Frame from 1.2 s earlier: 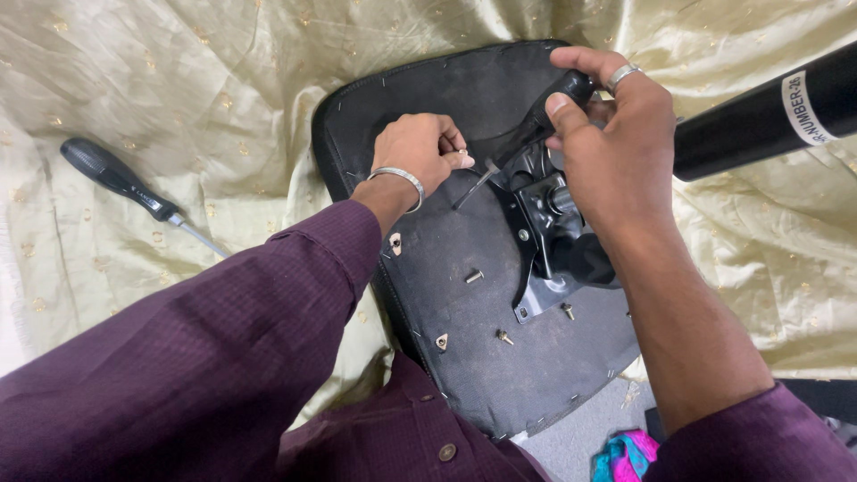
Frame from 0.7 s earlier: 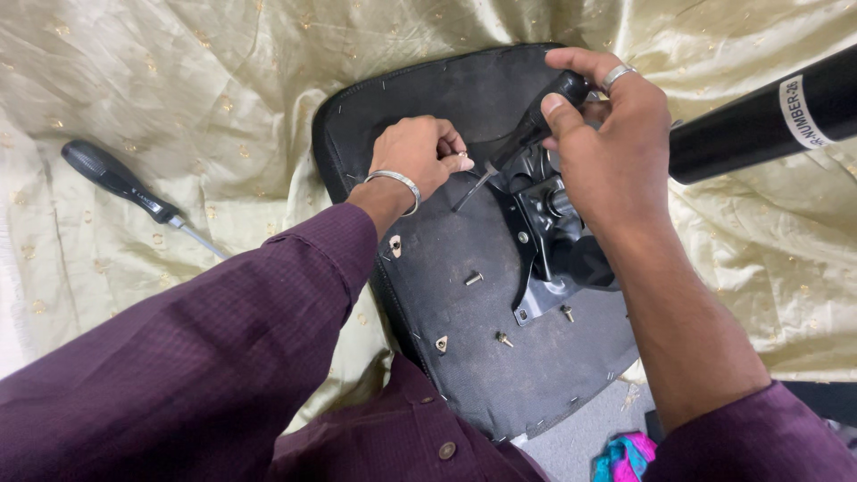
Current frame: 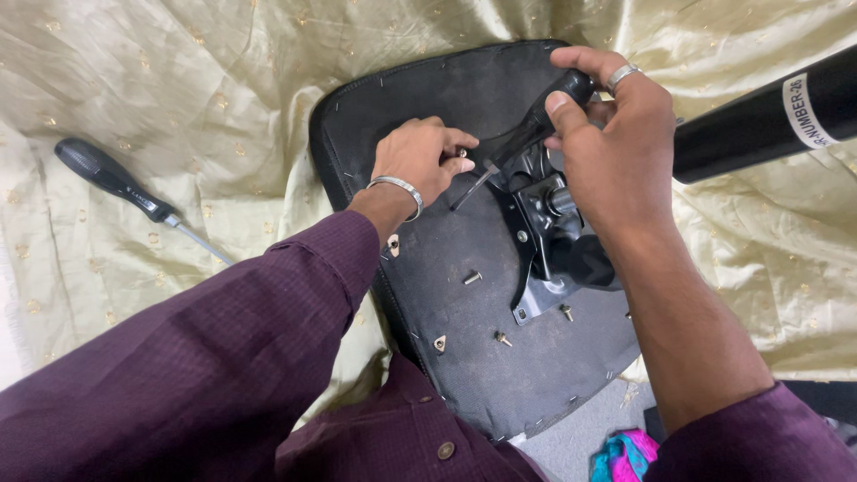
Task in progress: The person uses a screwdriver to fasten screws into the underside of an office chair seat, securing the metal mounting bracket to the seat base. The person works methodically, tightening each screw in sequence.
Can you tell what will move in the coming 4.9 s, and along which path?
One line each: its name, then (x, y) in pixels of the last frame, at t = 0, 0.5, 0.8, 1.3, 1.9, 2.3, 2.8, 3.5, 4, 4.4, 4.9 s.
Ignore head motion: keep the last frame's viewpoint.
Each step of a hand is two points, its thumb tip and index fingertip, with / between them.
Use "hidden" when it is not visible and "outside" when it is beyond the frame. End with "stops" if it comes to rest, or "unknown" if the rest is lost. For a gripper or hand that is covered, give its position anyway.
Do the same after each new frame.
right hand: (554, 99)/(553, 59) (556, 103)/(556, 62) (551, 98)/(550, 57) (548, 98)/(546, 57) (555, 101)/(553, 61) (559, 100)/(561, 59) (562, 99)/(564, 54) (563, 102)/(564, 59) (570, 101)/(571, 53) (556, 98)/(559, 51) (557, 99)/(557, 54)

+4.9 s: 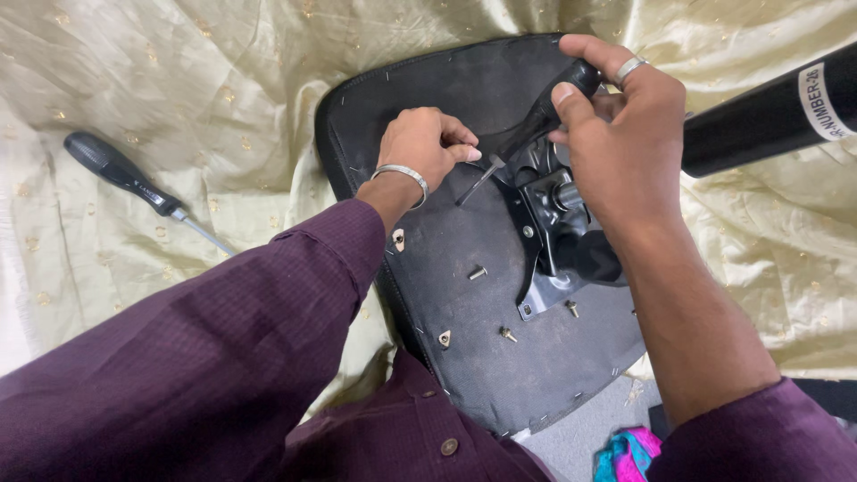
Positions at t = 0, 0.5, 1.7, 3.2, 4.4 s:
black-handled screwdriver: (529, 129) (534, 128) (563, 86) (546, 80) (536, 153)
small metal screw: (467, 147) (467, 145) (466, 147) (469, 145) (459, 110)
left hand: (478, 154)/(474, 141) (479, 159)/(476, 136) (477, 157)/(465, 144) (477, 158)/(465, 145) (474, 113)/(463, 111)
right hand: (562, 90)/(563, 44) (568, 92)/(569, 47) (592, 68)/(626, 12) (570, 53)/(597, 9) (544, 121)/(550, 65)

